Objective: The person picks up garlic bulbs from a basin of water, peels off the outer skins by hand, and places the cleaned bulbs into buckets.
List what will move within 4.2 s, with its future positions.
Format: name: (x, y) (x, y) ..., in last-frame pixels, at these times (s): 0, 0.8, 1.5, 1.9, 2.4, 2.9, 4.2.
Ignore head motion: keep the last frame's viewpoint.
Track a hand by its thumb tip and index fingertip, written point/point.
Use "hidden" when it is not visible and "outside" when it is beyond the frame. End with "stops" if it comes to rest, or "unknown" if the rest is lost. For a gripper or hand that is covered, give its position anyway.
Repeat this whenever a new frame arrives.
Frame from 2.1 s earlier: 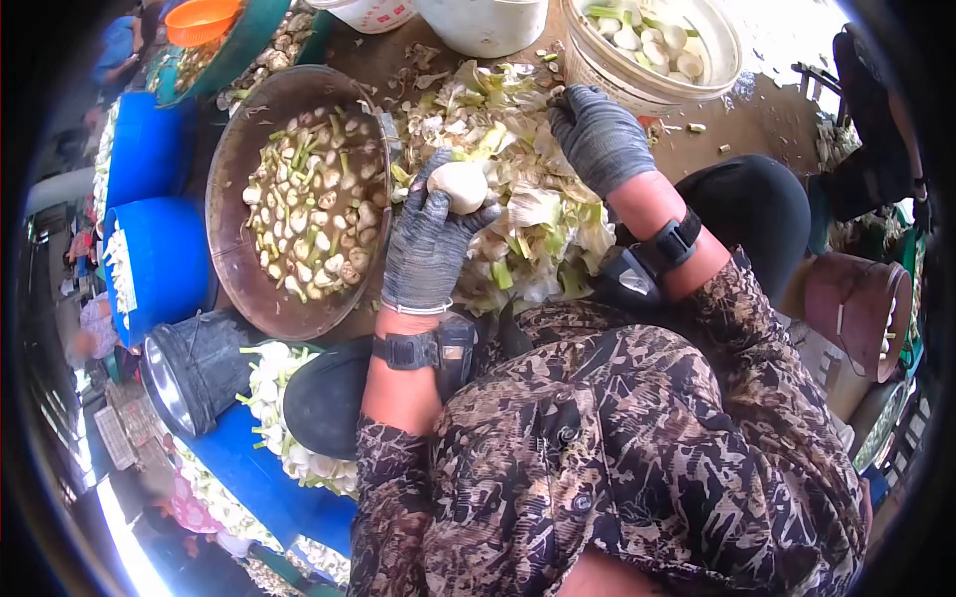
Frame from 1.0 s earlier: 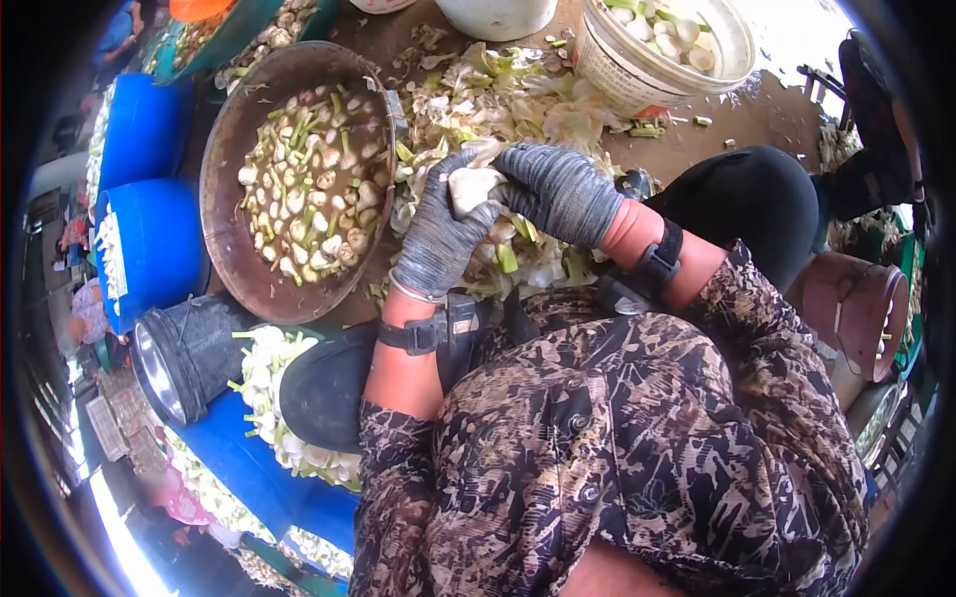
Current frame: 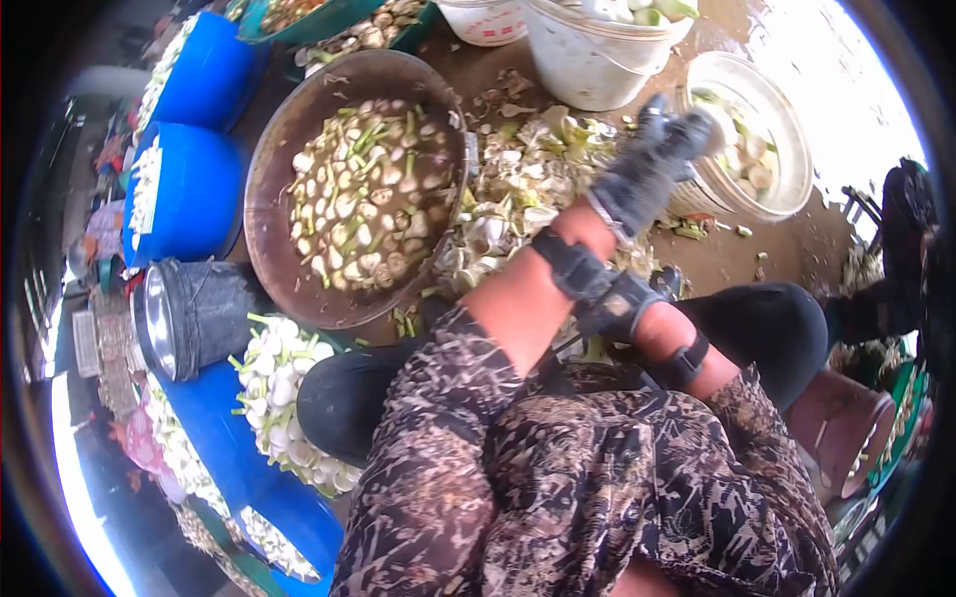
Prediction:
white garlic bulb: hidden hidden (485, 205) (537, 237) (566, 235) (511, 255) (561, 265)
left hand: (698, 119)/(680, 105) (447, 174)/(442, 167) (487, 213)/(476, 187) (550, 246)/(537, 215) (570, 255)/(558, 225) (500, 269)/(519, 231) (579, 281)/(569, 240)
right hand: (574, 309)/(567, 302) (547, 264)/(553, 247) (529, 202)/(537, 198) (567, 226)/(577, 223) (588, 241)/(605, 238) (619, 203)/(620, 184) (581, 247)/(582, 244)

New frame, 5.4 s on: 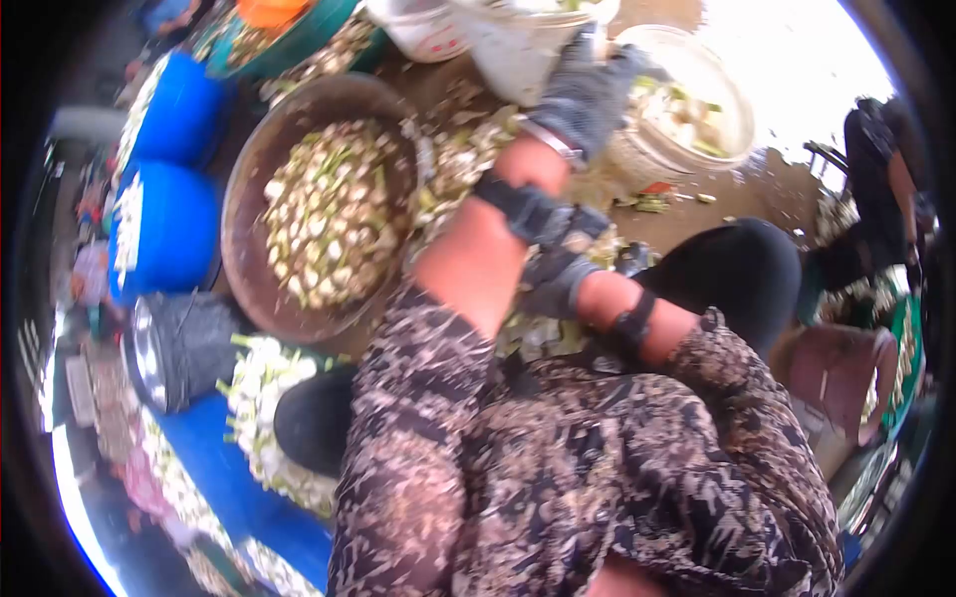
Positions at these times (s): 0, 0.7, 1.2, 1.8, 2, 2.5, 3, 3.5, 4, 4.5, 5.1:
garlic bulb with green stem: hidden hidden hidden (470, 189) (482, 194) (481, 211) (510, 222) (500, 223) (451, 247) (447, 252) (392, 273)
left hand: (624, 69)/(629, 54) (390, 183)/(394, 177) (389, 200)/(387, 194) (482, 194)/(464, 182) (495, 203)/(465, 183) (489, 223)/(474, 196) (519, 234)/(503, 201) (520, 231)/(495, 207) (447, 261)/(449, 212) (465, 272)/(451, 222) (398, 274)/(403, 247)
right hand: (523, 289)/(517, 275) (501, 274)/(503, 258) (481, 265)/(494, 254) (501, 188)/(506, 185) (504, 190)/(520, 194) (519, 205)/(529, 196) (546, 197)/(555, 194) (525, 212)/(539, 214) (556, 156)/(554, 151) (492, 232)/(490, 227) (461, 194)/(480, 185)

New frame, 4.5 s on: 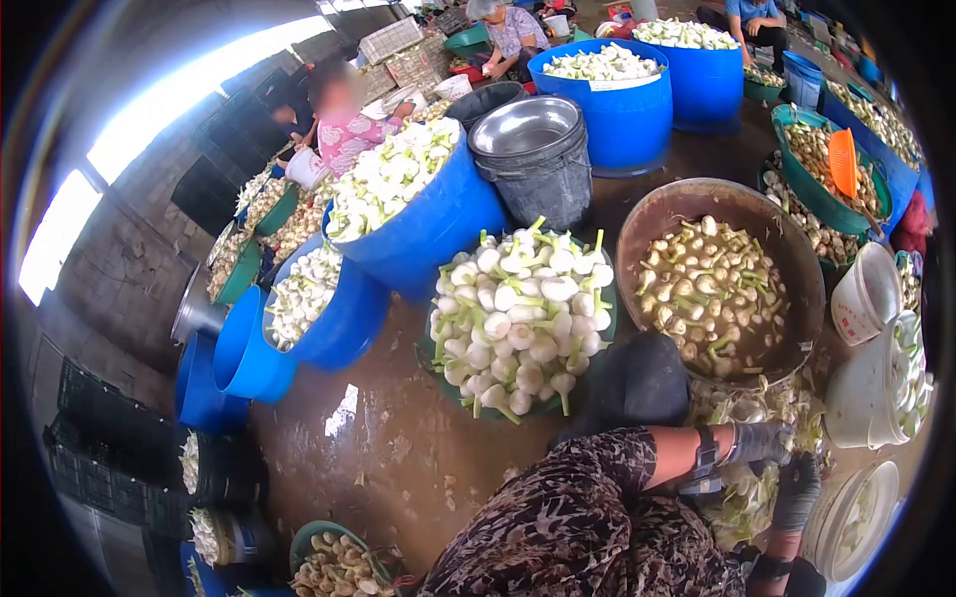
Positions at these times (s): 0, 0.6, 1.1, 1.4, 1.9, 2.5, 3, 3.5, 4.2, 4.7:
garlic bulb with green stem: (784, 440) (766, 409) (753, 425) (759, 432) (770, 444) (782, 458) (780, 466) (797, 477) (808, 469) hidden
left hand: (785, 461)/(796, 432) (770, 415)/(781, 410) (761, 429)/(762, 411) (770, 395)/(774, 421) (765, 415)/(772, 431) (797, 458)/(797, 448) (799, 442)/(790, 460) (798, 500)/(816, 466) (807, 468)/(823, 453) (911, 399)/(921, 381)
right hand: (790, 459)/(792, 456) (815, 432)/(814, 437) (782, 453)/(796, 443) (767, 441)/(771, 444) (767, 452)/(769, 459) (785, 475)/(797, 470) (786, 477)/(791, 478) (803, 482)/(797, 485) (812, 488)/(809, 491) (743, 499)/(749, 490)

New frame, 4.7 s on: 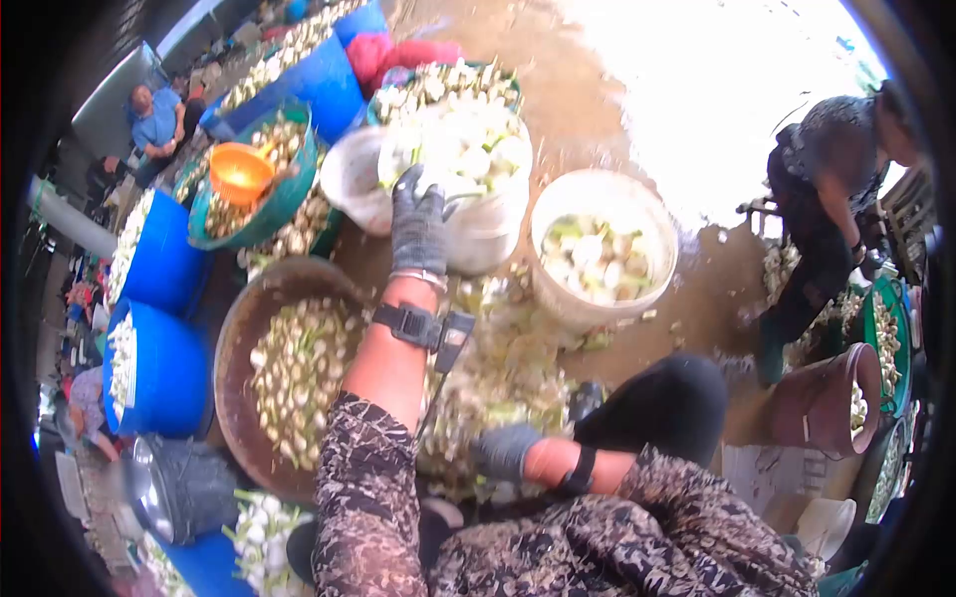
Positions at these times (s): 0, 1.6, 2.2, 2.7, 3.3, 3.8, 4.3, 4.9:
left hand: (444, 190)/(429, 164) (333, 366)/(330, 360) (444, 429)/(441, 408) (453, 419)/(444, 404) (443, 422)/(440, 402) (435, 438)/(439, 407) (458, 422)/(454, 408) (452, 436)/(465, 413)
right hand: (480, 473)/(479, 453) (421, 413)/(428, 393) (450, 435)/(450, 412) (460, 418)/(469, 410) (464, 419)/(473, 410) (485, 381)/(495, 375) (474, 425)/(483, 420) (481, 414)/(486, 391)

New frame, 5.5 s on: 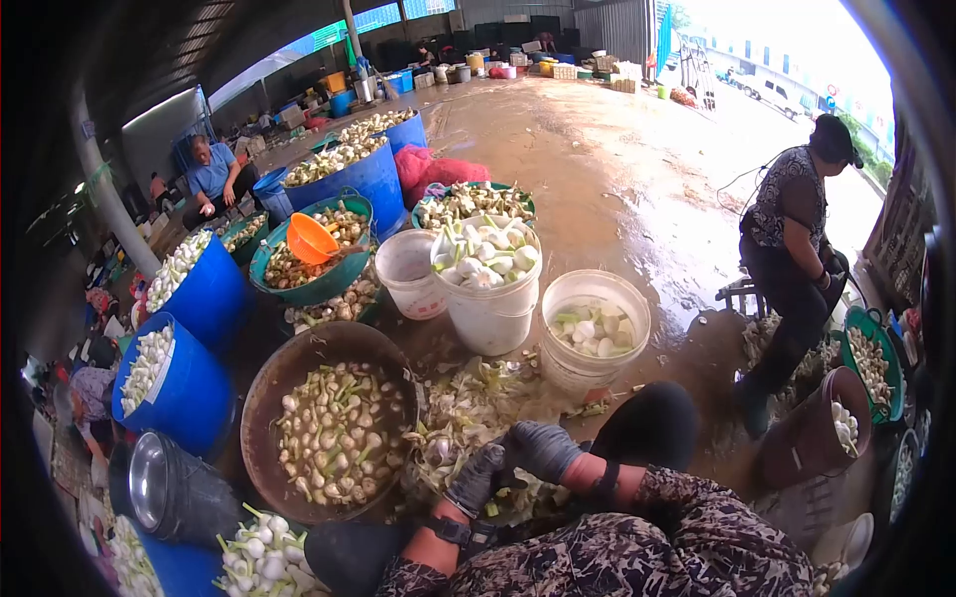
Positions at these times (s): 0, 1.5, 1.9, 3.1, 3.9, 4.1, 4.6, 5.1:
small pinkish garlic bulb: hidden (481, 419) (491, 410) (509, 422) (528, 407) (533, 415) (593, 316) hidden
left hand: (496, 443)/(520, 433) (482, 422)/(480, 410) (494, 416)/(489, 400) (475, 393)/(488, 405) (513, 389)/(509, 380) (522, 397)/(528, 405) (423, 376)/(439, 387) (394, 422)/(392, 424)
right hand: (509, 447)/(515, 438) (493, 418)/(493, 436) (513, 390)/(513, 403) (528, 423)/(536, 417) (547, 414)/(553, 411) (540, 412)/(549, 415) (587, 326)/(597, 332) (512, 424)/(521, 422)

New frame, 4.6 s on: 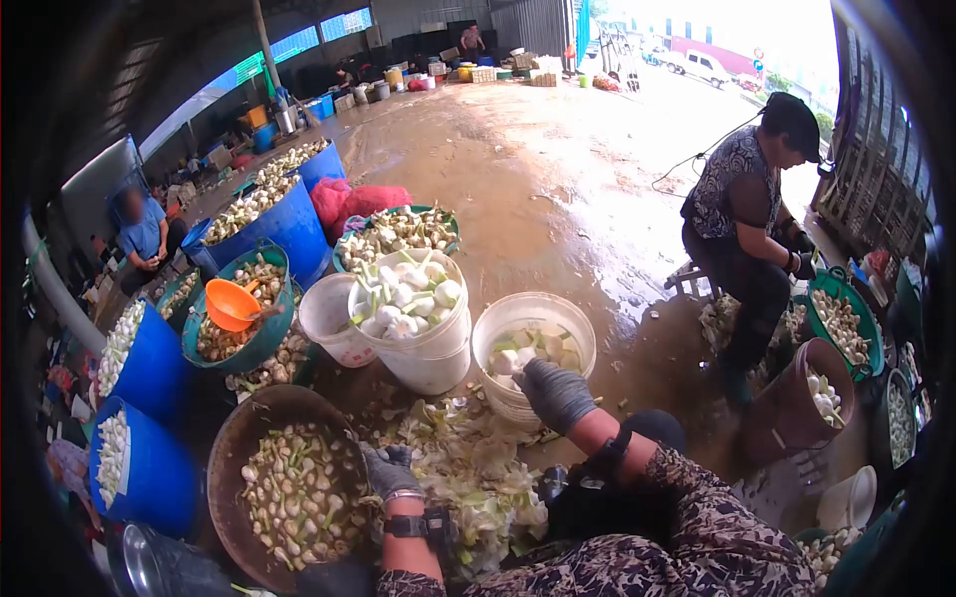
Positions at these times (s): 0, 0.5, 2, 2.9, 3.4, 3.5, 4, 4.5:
left hand: (360, 443)/(379, 451) (352, 479)/(350, 481) (404, 506)/(418, 493) (421, 500)/(399, 488) (427, 497)/(405, 489) (426, 499)/(407, 488) (424, 496)/(409, 484) (436, 493)/(418, 485)
right hand: (518, 374)/(532, 376) (458, 486)/(468, 480) (419, 528)/(413, 485) (429, 490)/(436, 485) (432, 487)/(438, 481) (435, 484)/(438, 478) (438, 483)/(443, 476) (448, 481)/(452, 477)

